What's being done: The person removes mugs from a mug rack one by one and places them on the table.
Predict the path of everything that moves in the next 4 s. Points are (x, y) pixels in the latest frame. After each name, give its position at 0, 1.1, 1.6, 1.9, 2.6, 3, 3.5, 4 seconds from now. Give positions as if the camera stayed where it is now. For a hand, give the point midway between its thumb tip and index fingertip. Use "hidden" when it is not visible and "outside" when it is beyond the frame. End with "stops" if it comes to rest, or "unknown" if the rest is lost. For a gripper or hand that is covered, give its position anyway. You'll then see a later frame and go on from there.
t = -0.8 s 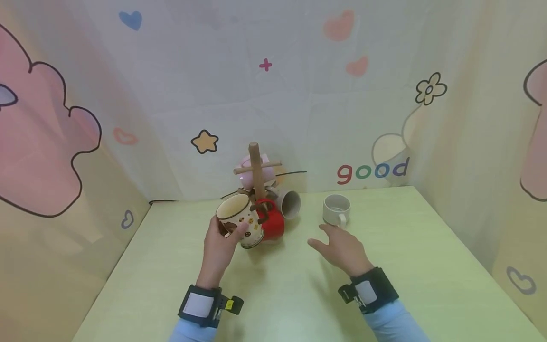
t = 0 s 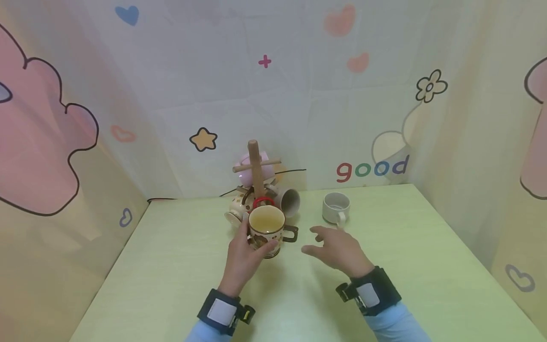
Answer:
cream patterned mug with brown handle: (268, 231) (291, 242) (292, 242) (293, 241) (294, 240) (307, 234) (327, 219) (353, 199)
left hand: (270, 223) (292, 239) (295, 238) (296, 238) (298, 237) (284, 232) (275, 235) (270, 251)
right hand: (309, 236) (304, 254) (305, 254) (307, 255) (310, 252) (320, 243) (337, 229) (359, 209)

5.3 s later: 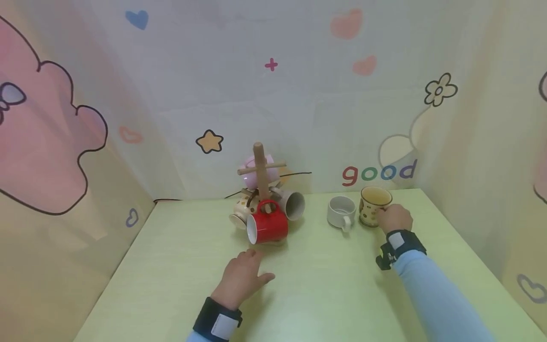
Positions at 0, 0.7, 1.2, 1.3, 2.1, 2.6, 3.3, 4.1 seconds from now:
left hand: (272, 260) (273, 262) (273, 263) (273, 263) (266, 250) (255, 231) (250, 187) (251, 178)
right hand: (379, 213) (375, 216) (374, 217) (374, 217) (375, 217) (376, 205) (322, 184) (284, 165)

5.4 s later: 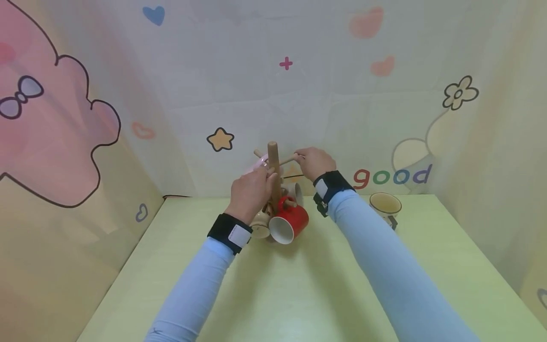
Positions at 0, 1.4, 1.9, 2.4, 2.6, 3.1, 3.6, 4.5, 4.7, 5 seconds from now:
pink mug: (262, 166) (261, 173) (260, 174) (257, 179) (255, 181) (254, 183) (255, 186) (260, 191) stops
left hand: (277, 179) (266, 153) (265, 155) (260, 160) (258, 159) (255, 160) (255, 164) (256, 171) stops
right hand: (297, 157) (274, 182) (273, 183) (282, 187) (283, 188) (286, 176) (291, 175) (292, 166) stops

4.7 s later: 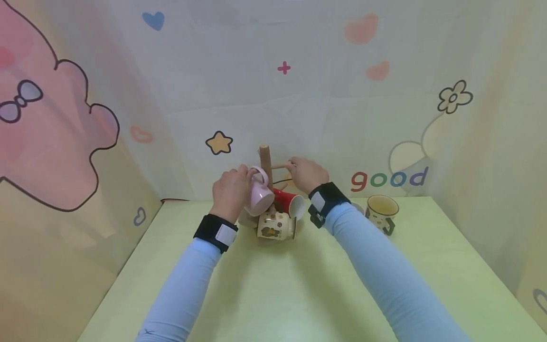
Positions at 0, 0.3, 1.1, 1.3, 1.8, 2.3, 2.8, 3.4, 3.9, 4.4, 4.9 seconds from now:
left hand: (255, 174) (256, 176) (256, 177) (258, 178) (259, 179) (258, 179) (253, 183) (243, 187) (241, 195) (246, 197) (254, 195)
right hand: (290, 167) (290, 166) (289, 166) (290, 165) (288, 165) (289, 164) (300, 175) (308, 200) (308, 218) (308, 226) (310, 228)

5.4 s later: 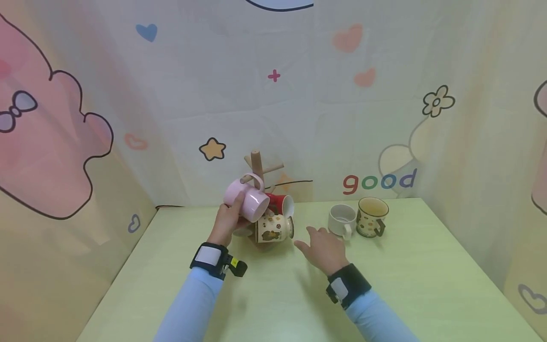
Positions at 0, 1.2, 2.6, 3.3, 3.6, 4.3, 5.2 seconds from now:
pink mug: (247, 199) (237, 201) (238, 228) (263, 236) (271, 239) (289, 247) (299, 256)
left hand: (249, 195) (238, 194) (237, 224) (264, 230) (272, 232) (289, 244) (297, 250)
right hand: (304, 232) (309, 235) (319, 247) (322, 248) (319, 249) (310, 262) (310, 269)

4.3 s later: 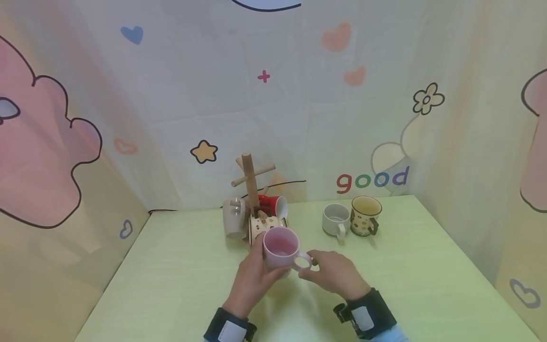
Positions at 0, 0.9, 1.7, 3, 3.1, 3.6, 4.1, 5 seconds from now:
pink mug: (281, 249) (292, 258) (295, 254) (361, 211) (370, 208) (401, 197) (408, 204) (399, 216)
left hand: (283, 245) (290, 252) (292, 249) (275, 269) (275, 270) (275, 272) stops
right hand: (304, 263) (304, 270) (310, 264) (371, 225) (378, 221) (405, 212) (412, 216) (404, 220)

